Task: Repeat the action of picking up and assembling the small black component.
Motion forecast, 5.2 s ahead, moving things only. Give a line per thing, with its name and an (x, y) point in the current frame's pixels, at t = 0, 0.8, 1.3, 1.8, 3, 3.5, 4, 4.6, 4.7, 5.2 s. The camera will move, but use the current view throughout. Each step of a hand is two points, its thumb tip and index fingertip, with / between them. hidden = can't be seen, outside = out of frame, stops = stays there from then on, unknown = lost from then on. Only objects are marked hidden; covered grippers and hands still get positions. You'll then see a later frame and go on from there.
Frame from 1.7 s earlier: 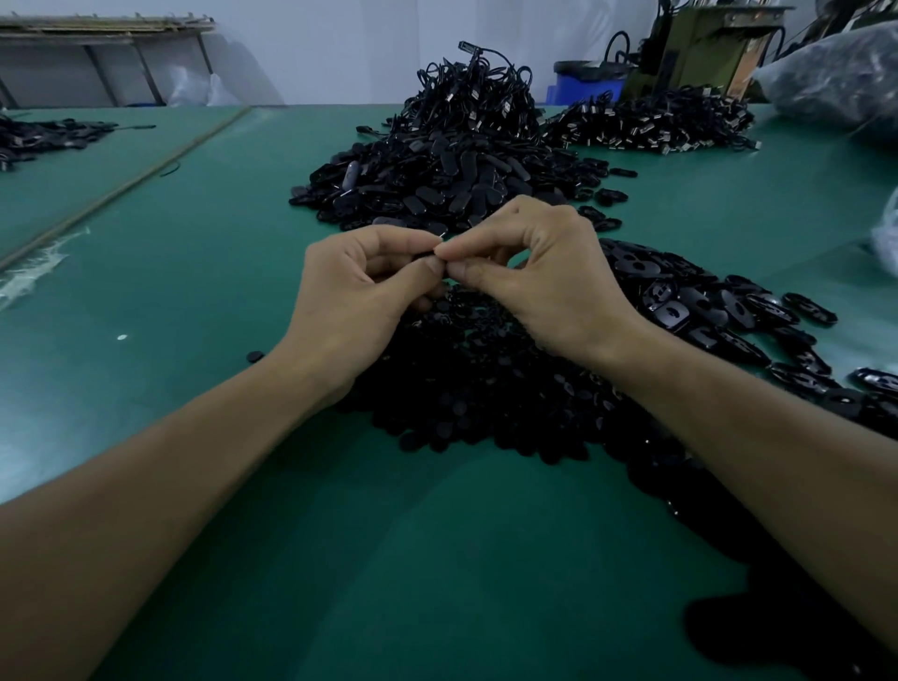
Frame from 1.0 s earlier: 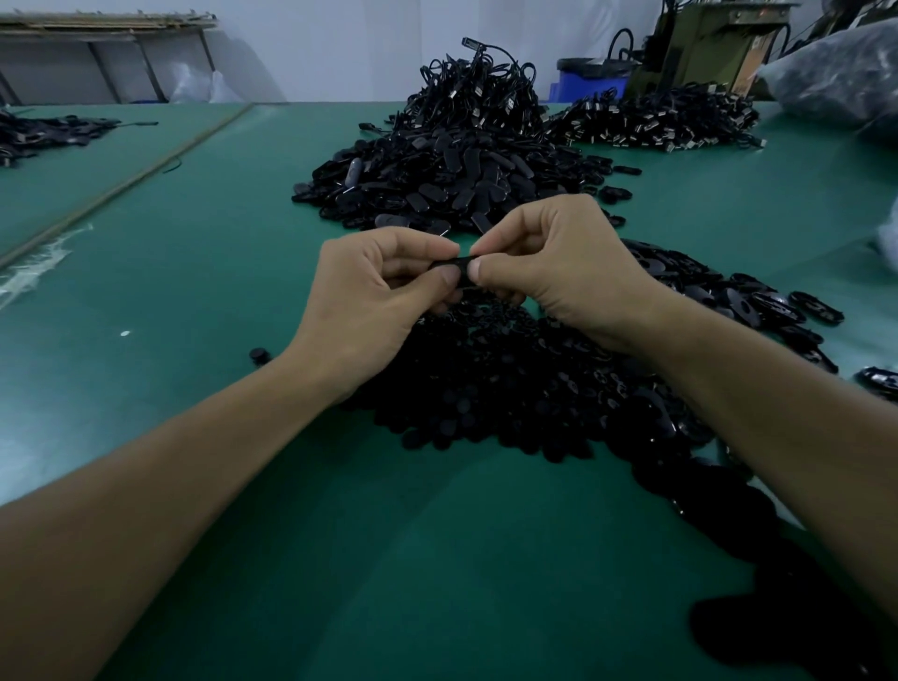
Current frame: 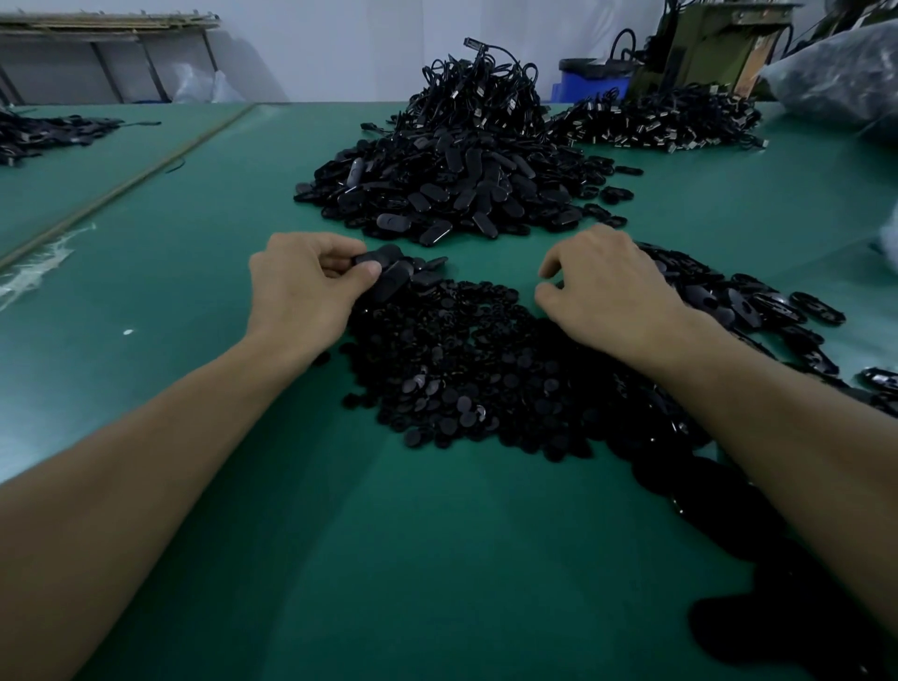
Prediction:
black oval plastic shell: hidden (525, 246) (460, 247) (446, 269) (436, 266) (446, 269) (451, 260) (452, 259) (453, 259) (442, 264)
small black plastic button: hidden hidden hidden hidden (467, 287) (469, 264) hidden hidden hidden hidden
left hand: (376, 258)/(367, 242) (433, 251)/(438, 261) (444, 254)/(444, 246) (436, 272)/(436, 257) (419, 268)/(424, 255) (428, 269)/(434, 255) (445, 265)/(446, 249) (449, 270)/(450, 248) (450, 269)/(450, 250) (440, 261)/(444, 251)
right hand: (549, 283)/(555, 290) (559, 224)/(530, 215) (484, 250)/(470, 232) (470, 315)/(473, 320) (470, 286)/(471, 283) (476, 263)/(475, 264) (464, 246)/(461, 252) (473, 253)/(466, 272) (469, 254)/(465, 269) (457, 262)/(441, 254)

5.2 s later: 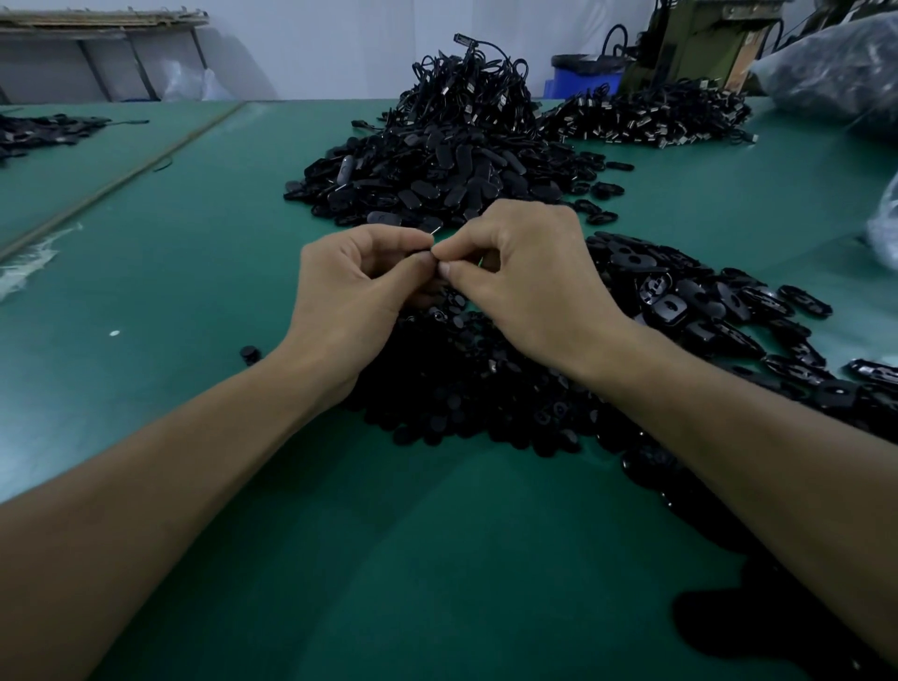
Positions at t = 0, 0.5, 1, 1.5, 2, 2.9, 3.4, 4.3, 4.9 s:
black oval plastic shell: (431, 261) (442, 273) (439, 276) (435, 264) (347, 258) hidden hidden hidden hidden
black oval plastic shell: hidden hidden hidden hidden hidden hidden (444, 244) (437, 244) (424, 235)
left hand: (429, 259)/(433, 247) (433, 275)/(433, 259) (448, 288)/(446, 266) (428, 269)/(421, 256) (357, 250)/(343, 233) (449, 232)/(461, 260) (426, 244)/(434, 243) (432, 249)/(433, 239) (408, 239)/(420, 224)
right hand: (446, 258)/(430, 251) (456, 273)/(445, 266) (455, 275)/(453, 272) (457, 255)/(436, 242) (543, 284)/(530, 280) (461, 234)/(476, 233) (453, 251)/(449, 235) (448, 276)/(452, 281) (447, 320)/(443, 323)

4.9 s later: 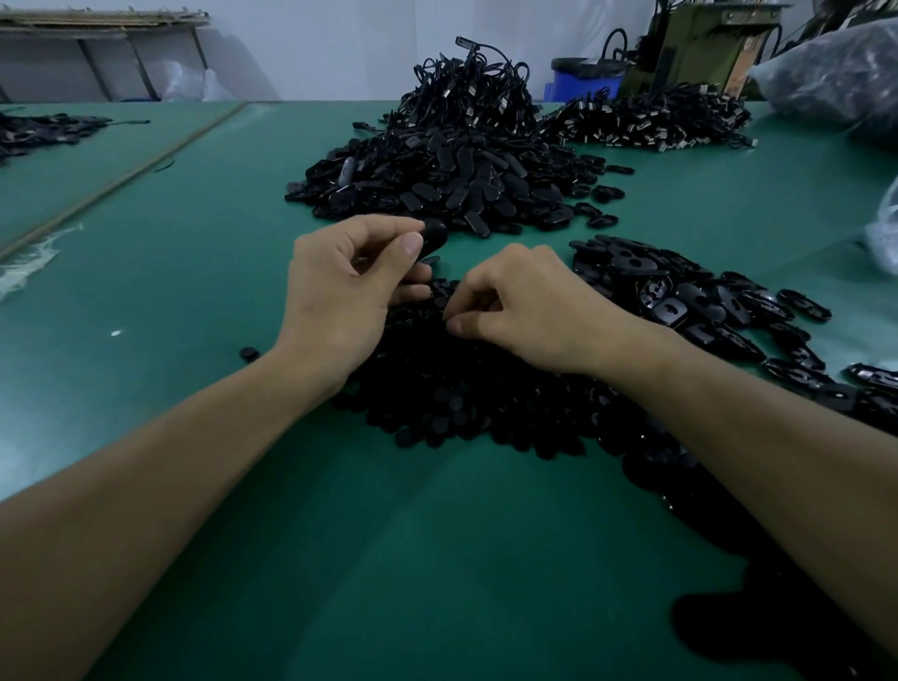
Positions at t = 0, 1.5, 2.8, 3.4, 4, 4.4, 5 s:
black oval plastic shell: (427, 237) (420, 249) (438, 257) (436, 261) (435, 253) stops
small black plastic button: hidden (453, 290) (448, 251) hidden hidden hidden hidden
left hand: (410, 241)/(422, 227) (410, 253)/(414, 237) (443, 271)/(451, 242) (442, 272)/(448, 246) (431, 268)/(441, 240) (436, 267)/(441, 240) (444, 267)/(444, 237)
right hand: (448, 321)/(445, 325) (464, 287)/(447, 287) (456, 251)/(452, 249) (455, 262)/(448, 255) (456, 244)/(447, 237) (457, 248)/(448, 240) (457, 246)/(455, 241)

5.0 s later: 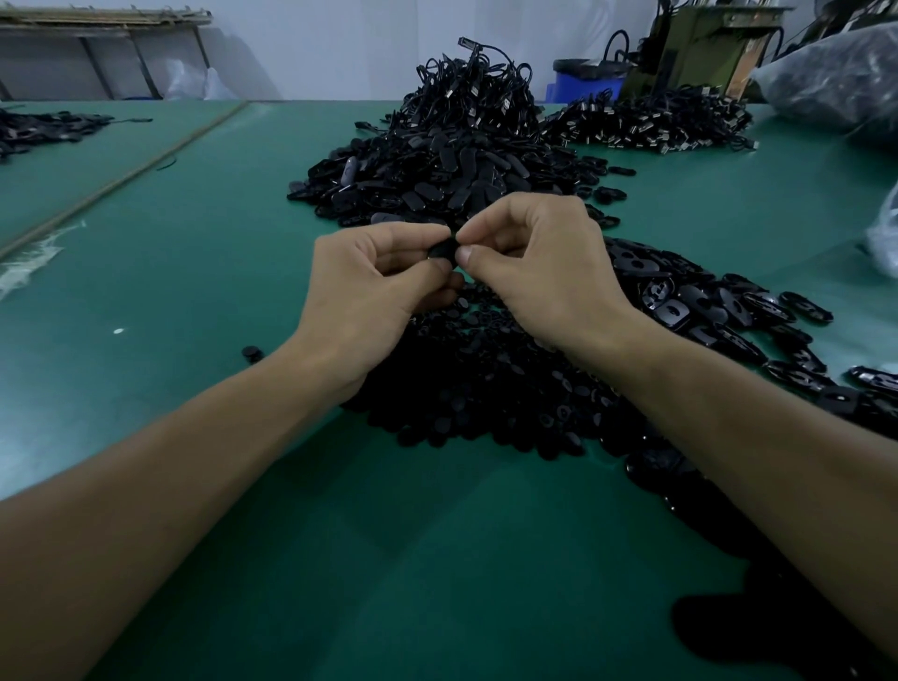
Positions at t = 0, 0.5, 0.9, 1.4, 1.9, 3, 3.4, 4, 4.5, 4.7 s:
black oval plastic shell: (443, 253) (427, 253) (440, 261) (447, 271) (442, 269) (359, 262) hidden hidden hidden hidden
black oval plastic shell: hidden hidden hidden hidden hidden hidden (540, 287) (495, 273) (449, 259) (453, 260)
left hand: (447, 268)/(447, 237) (438, 261)/(443, 246) (440, 270)/(443, 248) (447, 281)/(449, 264) (447, 277)/(448, 261) (361, 258)/(362, 253) (367, 254)/(369, 262) (463, 242)/(467, 259) (446, 271)/(441, 246) (439, 263)/(438, 251)
right hand: (460, 246)/(458, 242) (455, 258)/(437, 247) (458, 261)/(458, 254) (462, 269)/(465, 268) (458, 271)/(461, 270) (540, 274)/(529, 258) (511, 289)/(530, 289) (454, 269)/(465, 267) (467, 260)/(472, 260) (467, 261)/(474, 258)

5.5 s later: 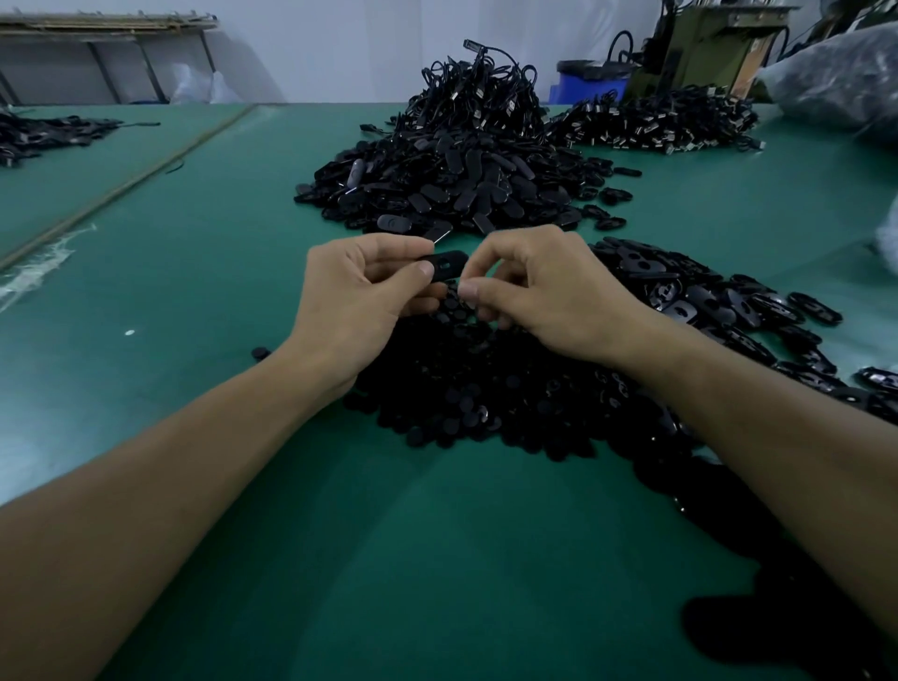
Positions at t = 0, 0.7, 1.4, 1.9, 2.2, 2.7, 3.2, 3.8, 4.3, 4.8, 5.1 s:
black oval plastic shell: (443, 265) (443, 272) (445, 268) (454, 264) (452, 263) (456, 266) (452, 267) (448, 268) (454, 274) (424, 244) (356, 244)
small black plastic button: (456, 286) (471, 262) hidden hidden hidden hidden hidden hidden hidden hidden hidden
left hand: (426, 270)/(431, 252) (425, 276)/(430, 261) (437, 269)/(450, 251) (444, 265)/(454, 250) (444, 264)/(448, 248) (451, 273)/(460, 254) (447, 278)/(456, 260) (450, 275)/(447, 252) (456, 280)/(456, 260) (415, 246)/(416, 228) (357, 236)/(353, 214)
right hand: (462, 287)/(464, 295) (473, 267)/(475, 262) (455, 257)/(457, 256) (473, 255)/(460, 254) (467, 257)/(455, 255) (472, 264)/(469, 258) (470, 277)/(444, 271) (464, 273)/(461, 261) (466, 273)/(471, 275) (486, 242)/(475, 231) (551, 281)/(545, 278)

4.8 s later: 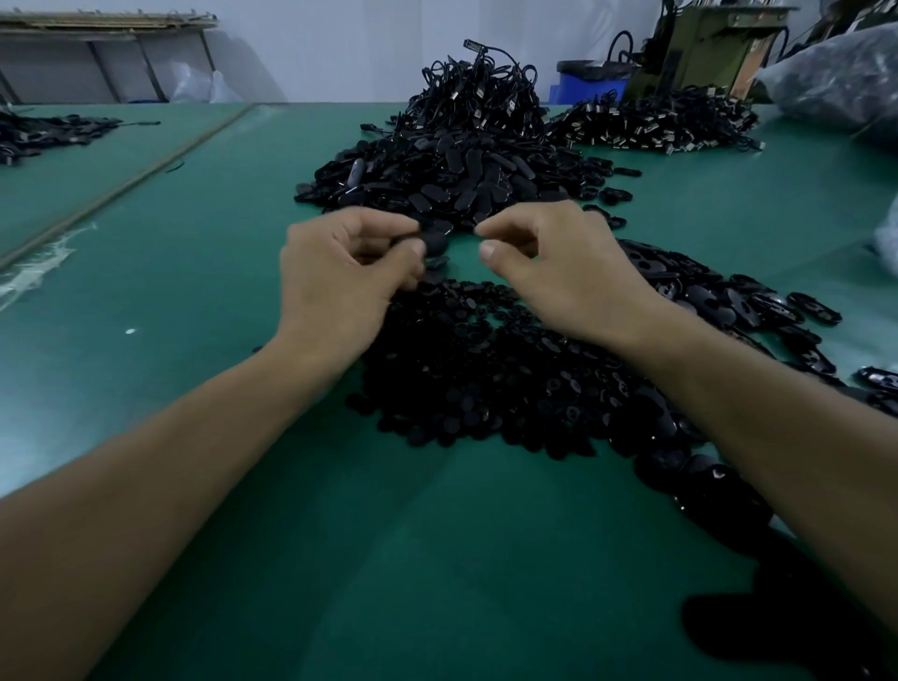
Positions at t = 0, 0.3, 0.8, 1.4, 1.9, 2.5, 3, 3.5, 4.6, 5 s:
black oval plastic shell: (425, 243) (357, 244) (358, 262) hidden hidden hidden hidden hidden hidden hidden
black oval plastic shell: hidden (542, 283) (540, 275) (500, 273) (461, 272) (437, 239) (431, 232) (430, 235) (440, 260) (438, 261)
small black plastic button: hidden hidden hidden hidden hidden hidden hidden (464, 280) (454, 257) (448, 258)
left hand: (416, 245)/(417, 227) (358, 235)/(354, 213) (373, 249)/(352, 233) (459, 250)/(467, 270) (447, 269)/(447, 262) (455, 263)/(460, 260) (425, 250)/(447, 246) (420, 245)/(437, 238) (427, 265)/(437, 243) (429, 263)/(437, 241)
right hand: (486, 241)/(476, 230) (552, 280)/(545, 277) (542, 268)/(530, 256) (462, 267)/(474, 262) (467, 271)/(468, 264) (465, 249)/(470, 248) (458, 325)/(459, 319) (472, 275)/(474, 282) (459, 258)/(466, 260) (455, 259)/(455, 264)

